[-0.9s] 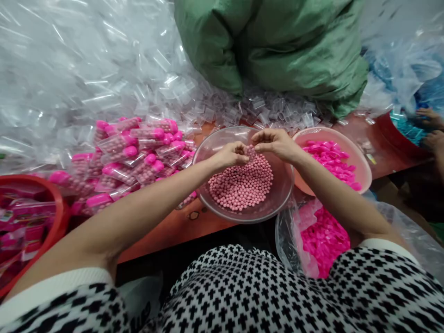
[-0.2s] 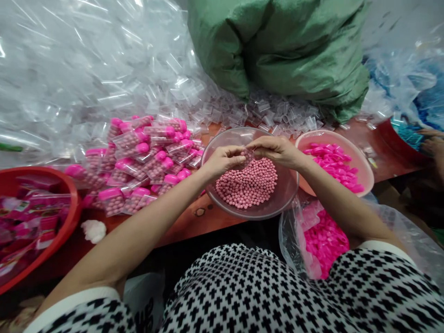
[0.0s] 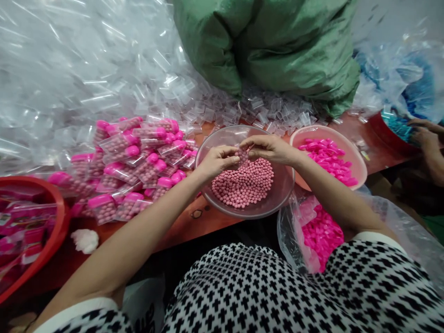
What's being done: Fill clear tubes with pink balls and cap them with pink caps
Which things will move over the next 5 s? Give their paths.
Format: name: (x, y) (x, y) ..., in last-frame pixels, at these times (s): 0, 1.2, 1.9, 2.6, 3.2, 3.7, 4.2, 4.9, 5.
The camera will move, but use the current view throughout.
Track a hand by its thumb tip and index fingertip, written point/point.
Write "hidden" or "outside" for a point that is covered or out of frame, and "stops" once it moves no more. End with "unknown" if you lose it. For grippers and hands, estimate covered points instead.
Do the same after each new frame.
clear tube of pink balls: (241, 155) (245, 153) (242, 158) (236, 153) (236, 157) (237, 162) (233, 158) (239, 166) (240, 166)
pink flip cap: hidden hidden (255, 154) (245, 146) (243, 151) (244, 160) (239, 152) (244, 158) (244, 158)
left hand: (246, 161)/(244, 155) (248, 156)/(243, 149) (246, 163)/(247, 154) (238, 154)/(239, 147) (242, 161)/(245, 153) (240, 163)/(246, 156) (240, 157)/(243, 153) (240, 164)/(244, 157) (239, 163)/(244, 157)
right hand: (248, 156)/(241, 152) (294, 154)/(288, 154) (256, 165)/(243, 157) (249, 150)/(246, 143) (248, 154)/(236, 145) (250, 163)/(236, 157) (246, 158)/(236, 141) (241, 155)/(237, 162) (239, 154)/(236, 161)

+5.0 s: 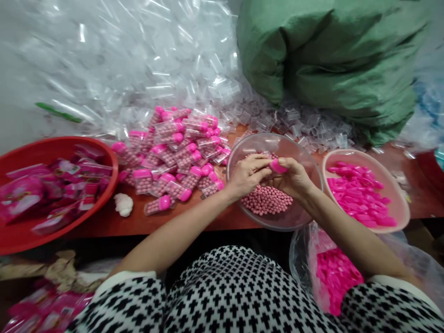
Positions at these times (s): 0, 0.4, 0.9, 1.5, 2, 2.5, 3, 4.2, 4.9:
clear tube of pink balls: (272, 173) (214, 127) hidden hidden hidden hidden hidden hidden hidden
pink flip cap: (278, 166) (220, 115) hidden hidden hidden hidden hidden hidden hidden
clear tube of pink balls: hidden (266, 159) (258, 159) (265, 157) (276, 166) (275, 165) (277, 163) (259, 161) (262, 159)
pink flip cap: hidden hidden hidden hidden hidden hidden hidden (265, 177) (273, 158)
left hand: (271, 169)/(276, 165) (216, 122)/(217, 112) (198, 117)/(196, 107) (264, 164)/(265, 160) (285, 171)/(279, 168) (282, 173)/(272, 167) (281, 168)/(274, 163) (271, 158)/(263, 154) (269, 159)/(264, 153)
right hand: (276, 161)/(270, 167) (266, 142)/(261, 143) (259, 165)/(256, 157) (264, 162)/(271, 156) (280, 174)/(280, 169) (281, 184)/(279, 180) (333, 168)/(330, 168) (274, 172)/(274, 169) (273, 161)/(271, 152)

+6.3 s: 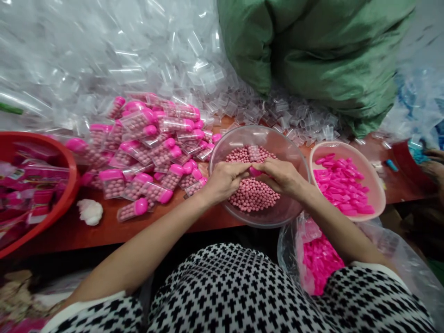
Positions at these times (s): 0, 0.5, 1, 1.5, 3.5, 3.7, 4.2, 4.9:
clear tube of pink balls: (247, 172) (252, 164) (252, 172) (168, 108) hidden hidden hidden hidden
pink flip cap: (255, 170) (262, 158) (258, 163) (174, 95) hidden hidden hidden hidden
pink flip cap: hidden hidden hidden hidden hidden (340, 144) (278, 152) (276, 146)
left hand: (251, 174)/(261, 172) (256, 164)/(258, 155) (254, 167)/(259, 163) (174, 97)/(172, 94) (263, 161)/(254, 154) (264, 161)/(256, 155) (264, 159)/(257, 154) (264, 162)/(260, 156)
right hand: (257, 176)/(253, 174) (280, 161)/(267, 156) (256, 160)/(249, 165) (253, 153)/(253, 149) (328, 156)/(326, 154) (333, 149)/(331, 147) (280, 156)/(284, 147) (274, 157)/(270, 141)

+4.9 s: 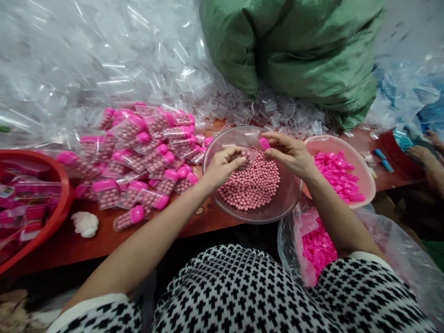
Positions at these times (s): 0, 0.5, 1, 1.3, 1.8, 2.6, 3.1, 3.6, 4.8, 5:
clear tube of pink balls: (246, 157) (245, 162) (247, 167) (244, 156) (251, 164) (243, 151) (242, 150) (239, 153) hidden hidden
pink flip cap: (264, 143) (254, 158) (254, 165) (254, 146) (257, 158) (243, 140) (243, 138) (238, 143) hidden hidden
clear plastic tube: hidden hidden hidden hidden hidden hidden hidden hidden (270, 111) (255, 127)
left hand: (253, 159)/(250, 155) (251, 163)/(255, 156) (249, 169)/(257, 164) (250, 154)/(250, 149) (250, 163)/(253, 156) (243, 151)/(244, 148) (245, 155)/(246, 146) (246, 152)/(245, 145) (226, 133)/(229, 119) (257, 139)/(249, 112)
right hand: (263, 154)/(259, 139) (252, 164)/(254, 158) (254, 171)/(254, 170) (270, 157)/(260, 142) (254, 153)/(251, 159) (254, 124)/(238, 145) (248, 134)/(238, 142) (240, 140)/(232, 148) (266, 118)/(268, 101) (259, 134)/(262, 111)

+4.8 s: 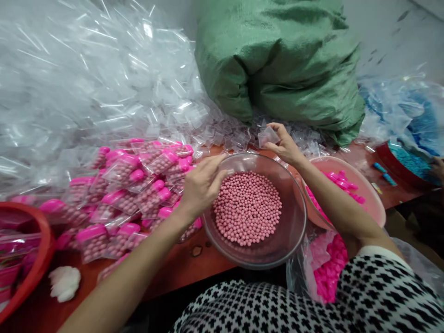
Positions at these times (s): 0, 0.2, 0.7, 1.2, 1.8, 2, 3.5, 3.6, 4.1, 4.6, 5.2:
clear plastic tube: (268, 138) (254, 160) (250, 174) (237, 173) (251, 197) (240, 185) (237, 171) (236, 170) (241, 176) (249, 203) (243, 201)
clear plastic tube: hidden (267, 156) (265, 174) (257, 182) hidden hidden hidden hidden hidden hidden hidden
clear plastic tube: hidden hidden hidden hidden hidden hidden hidden hidden (258, 177) (268, 212) (268, 205)
left hand: (225, 169)/(227, 154) (257, 174)/(247, 146) (241, 158)/(262, 171) (239, 180)/(244, 165) (255, 196)/(261, 180) (245, 187)/(248, 165) (251, 178)/(240, 159) (253, 177)/(239, 159) (265, 182)/(249, 165) (267, 216)/(253, 159) (242, 238)/(241, 201)
right hand: (264, 146)/(264, 128) (259, 167)/(260, 144) (256, 183)/(258, 163) (254, 182)/(251, 175) (264, 177)/(261, 179) (277, 161)/(277, 151) (280, 160)/(280, 154) (280, 159)/(281, 149) (256, 193)/(249, 170) (261, 246)/(236, 185) (277, 213)/(267, 204)

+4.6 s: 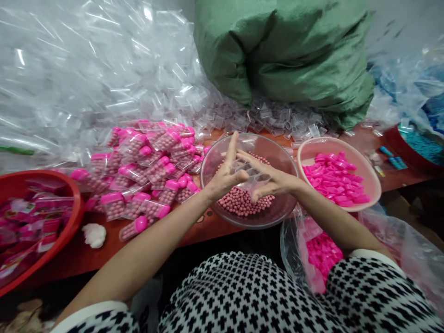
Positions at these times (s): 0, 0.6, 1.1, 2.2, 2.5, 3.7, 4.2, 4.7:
clear plastic tube: (239, 168) (237, 174) (236, 177) (242, 169) (243, 163) (247, 167) stops
clear plastic tube: (257, 178) (264, 183) (240, 180) hidden hidden hidden hidden hidden
left hand: (250, 173)/(245, 133) (237, 208)/(239, 179) (235, 189)/(238, 176) (240, 181)/(237, 175) (249, 175)/(246, 169) (256, 174)/(248, 166) (257, 173)/(248, 166) (254, 167)/(256, 166)
right hand: (249, 205)/(228, 156) (272, 190)/(264, 182) (238, 193)/(236, 175) (249, 176)/(246, 169) (246, 169)/(242, 160) (299, 161)/(295, 162) unknown

